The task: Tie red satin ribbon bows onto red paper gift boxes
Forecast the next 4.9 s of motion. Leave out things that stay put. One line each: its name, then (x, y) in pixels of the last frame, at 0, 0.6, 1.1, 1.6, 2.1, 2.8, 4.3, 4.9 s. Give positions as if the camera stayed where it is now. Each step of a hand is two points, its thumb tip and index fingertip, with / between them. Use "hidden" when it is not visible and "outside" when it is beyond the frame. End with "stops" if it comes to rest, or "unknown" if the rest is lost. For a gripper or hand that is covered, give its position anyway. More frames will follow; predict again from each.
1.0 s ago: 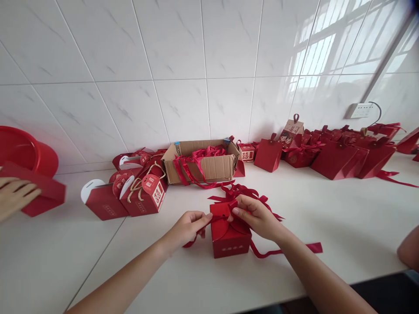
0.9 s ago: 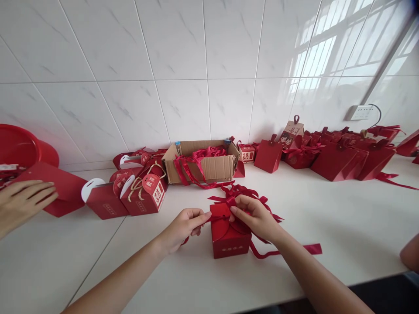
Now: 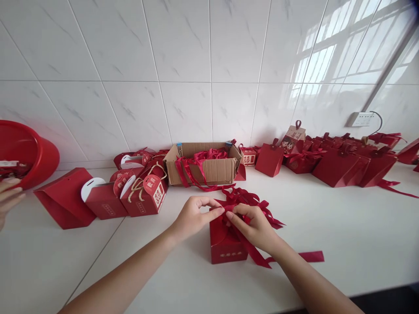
small square red gift box: (228, 240) (228, 240) (228, 240) (225, 240) (217, 253) (219, 258) stops
red satin ribbon: (227, 215) (226, 211) (227, 216) (224, 208) (222, 225) (220, 232) (217, 238) (219, 240)
left hand: (225, 207)/(224, 209) (226, 216)/(222, 220) (224, 217)/(220, 221) (221, 210)/(218, 211) (217, 227)/(216, 229) (215, 232)/(217, 232) (209, 227)/(210, 230) (214, 231)/(213, 230)
right hand: (227, 213)/(228, 228) (230, 212)/(237, 211) (228, 220)/(227, 219) (225, 215)/(222, 226) (229, 225)/(224, 225) (229, 228)/(218, 224) (236, 237)/(214, 251) (235, 238)/(216, 253)

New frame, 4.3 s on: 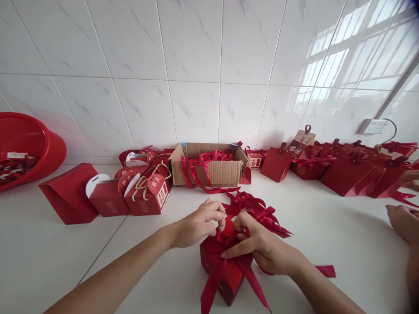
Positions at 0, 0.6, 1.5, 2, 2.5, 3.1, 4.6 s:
small square red gift box: (226, 263) (227, 263) (228, 264) (230, 263) (229, 262) (228, 258) (218, 253)
red satin ribbon: (224, 244) (226, 247) (229, 245) (235, 245) (235, 244) (235, 242) (222, 241)
left hand: (215, 232)/(217, 235) (222, 237)/(220, 236) (231, 235)/(226, 237) (236, 240)/(231, 244) (237, 240)/(231, 241) (237, 241)/(229, 243) (231, 235)/(225, 231)
right hand: (244, 244)/(220, 259) (243, 245)/(222, 261) (242, 245)/(222, 261) (249, 232)/(241, 243) (242, 238)/(240, 234) (245, 237)/(249, 239) (221, 258)/(214, 258)

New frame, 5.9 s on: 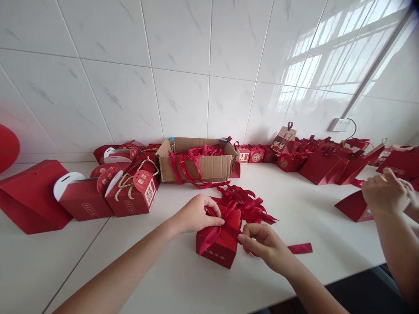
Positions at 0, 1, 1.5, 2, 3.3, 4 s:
small square red gift box: (219, 236) (247, 198) (275, 163) stops
red satin ribbon: (221, 225) (252, 185) (277, 155) stops
left hand: (225, 222)/(220, 223) (202, 193)/(199, 196) (204, 203)/(202, 206) (204, 206)/(205, 209) (202, 209)/(205, 210) (204, 208)/(206, 206)
right hand: (238, 236)/(250, 253) (246, 210)/(268, 176) (264, 191)/(268, 186) unknown

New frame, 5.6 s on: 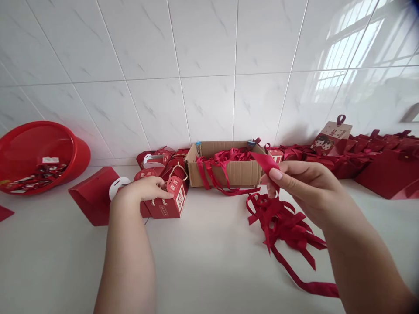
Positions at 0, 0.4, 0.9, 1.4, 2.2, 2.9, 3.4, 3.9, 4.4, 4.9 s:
red gift box with rope handles: hidden (180, 202) (197, 215) (198, 216) (201, 216) (212, 216) (222, 216) (222, 216) (222, 216) (230, 218)
red satin ribbon: (270, 167) (275, 167) (280, 167) (283, 166) (286, 165) (256, 185) (247, 206) (239, 216) (257, 169) (283, 164)
right hand: (271, 174)/(269, 190) (276, 173)/(275, 190) (281, 173)/(281, 190) (285, 173)/(284, 191) (288, 172)/(287, 189) (260, 189)/(280, 204) (239, 201)/(265, 207) (237, 192)/(253, 203) (263, 168)/(259, 177) (298, 159)/(296, 171)

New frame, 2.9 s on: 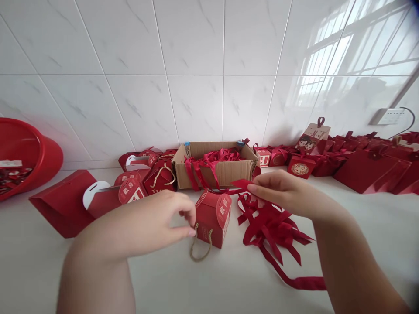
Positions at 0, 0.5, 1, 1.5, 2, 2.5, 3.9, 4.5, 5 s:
red gift box with rope handles: (200, 220) (210, 220) (210, 220) (210, 219) (219, 221) (221, 223) (226, 226) stops
red satin ribbon: (244, 186) (235, 207) (228, 218) (244, 170) (269, 163) (232, 208) (237, 214) (194, 178) (198, 198)
right hand: (247, 190)/(266, 204) (227, 203)/(253, 208) (225, 194)/(242, 204) (249, 169)/(246, 177) (282, 158)/(280, 170) (222, 194)/(224, 205) (218, 195)/(216, 202) (250, 228)/(257, 224) (253, 234)/(253, 235)

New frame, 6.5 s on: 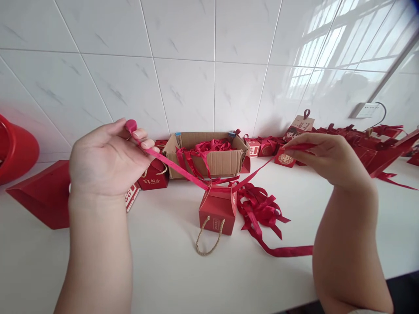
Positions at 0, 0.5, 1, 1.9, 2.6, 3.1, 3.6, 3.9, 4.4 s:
red gift box with rope handles: (218, 210) (217, 222) (217, 228) (218, 232) (220, 229) (226, 231) (225, 223) (222, 219) (222, 219)
red satin ribbon: (215, 188) (216, 198) (213, 200) (217, 206) (220, 208) (224, 207) (224, 200) (221, 198) (220, 198)
left hand: (128, 121)/(125, 129) (127, 114)/(128, 118) (149, 129)/(133, 106) (172, 132)/(166, 121) (173, 130)/(162, 125) (168, 131)/(149, 128) (163, 130)/(140, 129) (164, 128)/(144, 124) (166, 128)/(153, 125)
right hand: (284, 151)/(284, 149) (267, 143)/(274, 139) (263, 143)/(272, 144) (262, 148)/(263, 136) (280, 138)/(285, 125) (283, 134)/(292, 119) (281, 133)/(287, 117) (277, 133)/(282, 119) (275, 134)/(276, 121)

